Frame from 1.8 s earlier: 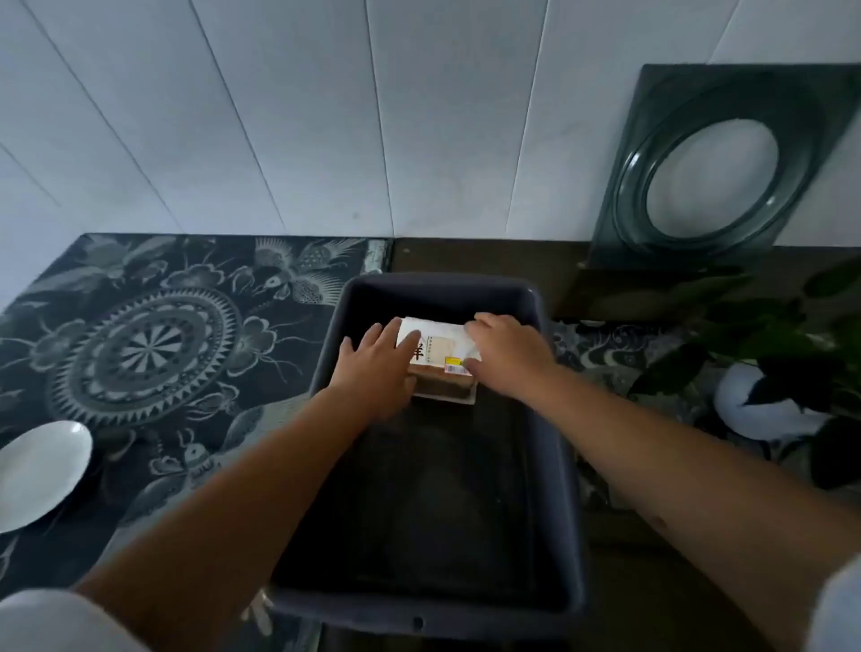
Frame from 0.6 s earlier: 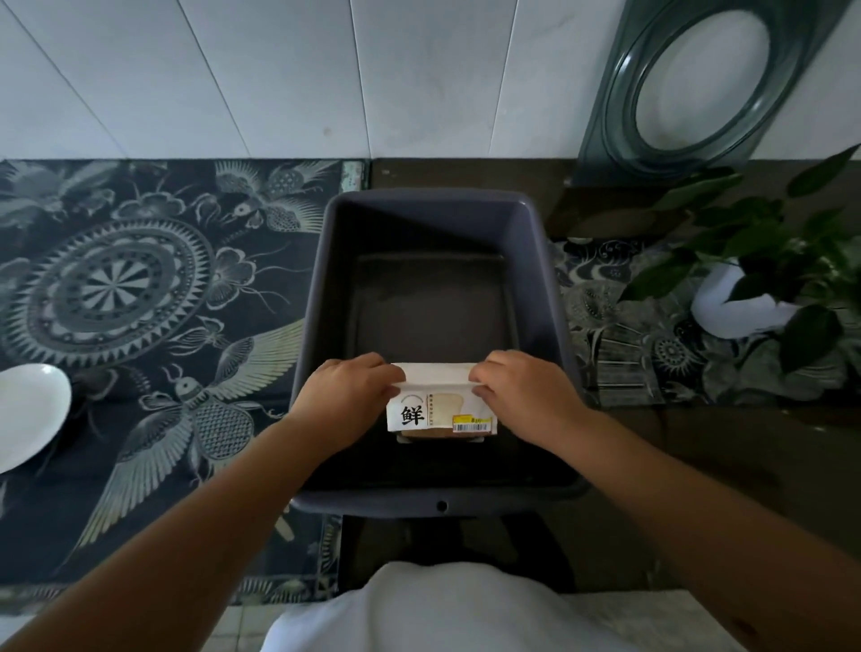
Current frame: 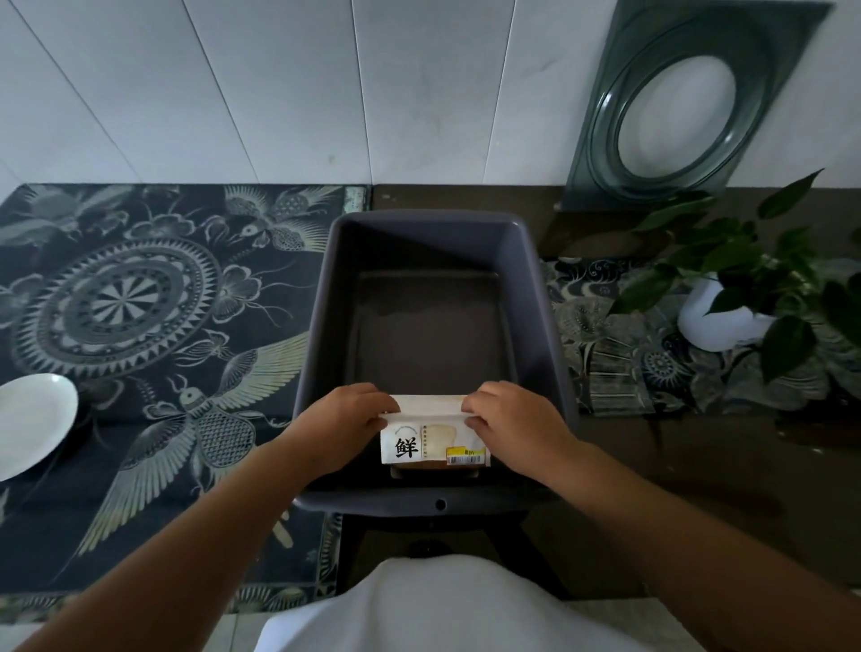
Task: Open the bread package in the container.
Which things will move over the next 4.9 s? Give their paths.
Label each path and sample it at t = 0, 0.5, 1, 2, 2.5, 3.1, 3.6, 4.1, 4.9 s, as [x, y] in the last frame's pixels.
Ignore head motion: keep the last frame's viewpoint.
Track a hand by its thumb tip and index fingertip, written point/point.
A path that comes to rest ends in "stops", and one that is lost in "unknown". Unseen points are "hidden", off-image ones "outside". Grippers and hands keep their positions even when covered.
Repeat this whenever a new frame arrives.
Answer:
white paper bread bag: [435, 433] [430, 429] [435, 439] [439, 450] [437, 449] [451, 443] [430, 404] [440, 408] [437, 398]
left hand: [385, 417]/[398, 408] [379, 417]/[369, 423] [402, 437]/[411, 416] [421, 437]/[421, 415] [418, 411]/[422, 406] [418, 453]/[420, 446] [420, 487]/[411, 475] [433, 453]/[395, 421] [406, 428]/[374, 414]
right hand: [466, 416]/[464, 411] [464, 417]/[462, 412] [472, 431]/[468, 415] [459, 415]/[470, 420] [455, 413]/[454, 405] [436, 405]/[445, 413] [445, 335]/[444, 336] [455, 416]/[486, 415] [472, 416]/[457, 385]

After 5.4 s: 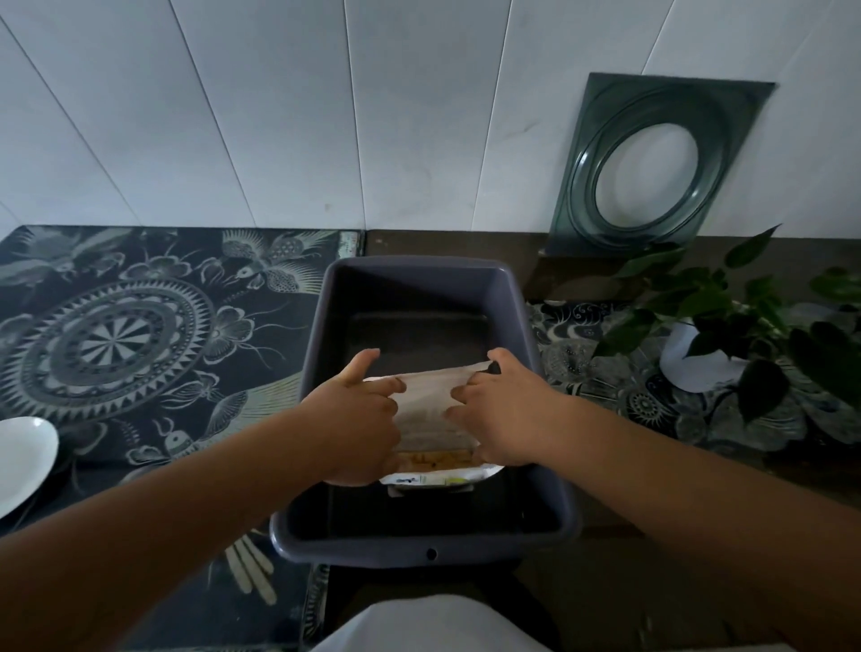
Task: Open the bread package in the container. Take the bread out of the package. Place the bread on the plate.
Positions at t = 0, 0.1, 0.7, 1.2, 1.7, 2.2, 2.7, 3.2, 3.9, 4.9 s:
white paper bread bag: [430, 429] [431, 431] [419, 444] [457, 440] [460, 438] [472, 459] [461, 474] [432, 476] stops
stack of brown bread slices: [433, 460] [433, 460] [410, 469] [408, 467] [405, 465] [402, 463] [401, 434] [334, 234] outside hidden
left hand: [412, 457]/[384, 442] [418, 463]/[396, 441] [349, 513]/[396, 481] [361, 504]/[382, 493] [386, 487]/[401, 456] [435, 483]/[422, 403] [450, 492]/[413, 381] [445, 372]/[431, 276] [356, 353]/[368, 321] outside
right hand: [469, 443]/[453, 419] [466, 435]/[453, 422] [430, 461]/[430, 444] [420, 466]/[416, 440] [407, 454]/[411, 443] [431, 436]/[428, 425] [441, 452]/[428, 419] [446, 343]/[425, 291] [387, 392]/[408, 339] outside

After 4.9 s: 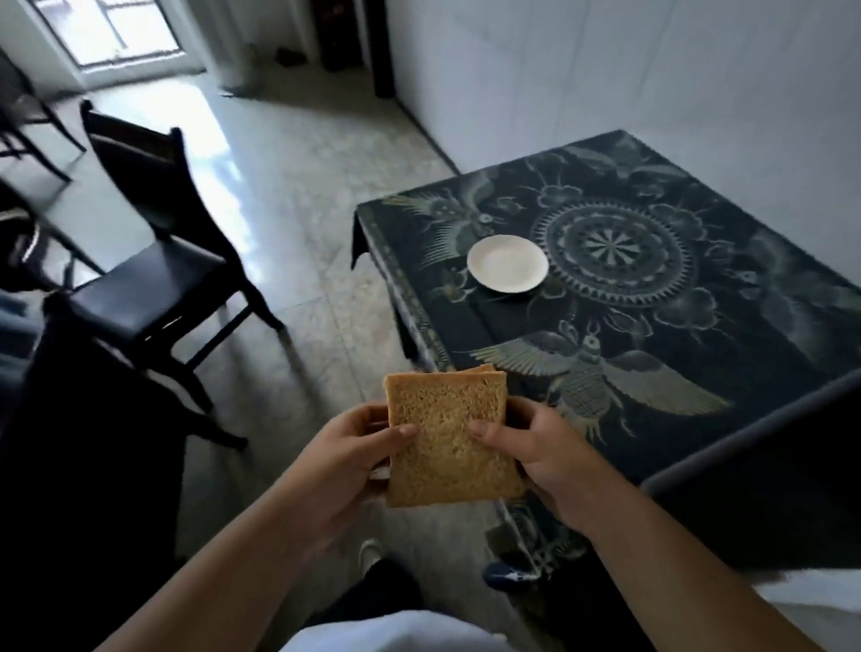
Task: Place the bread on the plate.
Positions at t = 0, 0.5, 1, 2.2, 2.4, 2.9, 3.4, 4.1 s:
stack of brown bread slices: [449, 437] [231, 407] [219, 319] [344, 159] [384, 184] [437, 223] [483, 225] [523, 247]
left hand: [418, 434]/[421, 420] [189, 410]/[203, 403] [179, 319]/[194, 316] [330, 143]/[341, 147] [375, 163]/[387, 168] [428, 207]/[443, 208] [476, 211]/[484, 206] [512, 237]/[526, 232]
right hand: [468, 420]/[467, 408] [248, 385]/[258, 375] [240, 304]/[247, 301] [355, 159]/[364, 163] [393, 185]/[410, 193] [446, 225]/[464, 231] [492, 232]/[507, 234] [528, 251]/[544, 260]

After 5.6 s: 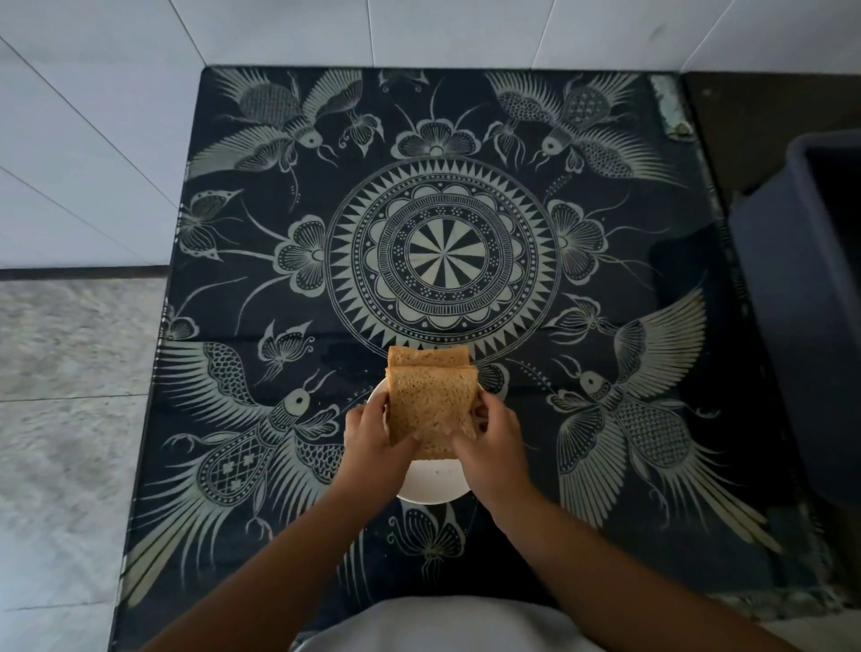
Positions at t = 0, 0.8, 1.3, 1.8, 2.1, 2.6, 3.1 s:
stack of brown bread slices: [432, 406] [432, 423] stops
left hand: [416, 429]/[391, 384] [413, 462]/[396, 421] [414, 475]/[392, 427] [401, 466]/[375, 420] [416, 469]/[410, 419] [407, 462]/[397, 411] [406, 462]/[406, 411]
right hand: [444, 420]/[474, 385] [445, 462]/[462, 421] [449, 475]/[471, 430] [450, 460]/[457, 424] [442, 448]/[453, 411] [467, 436]/[478, 401] [452, 448]/[461, 398]

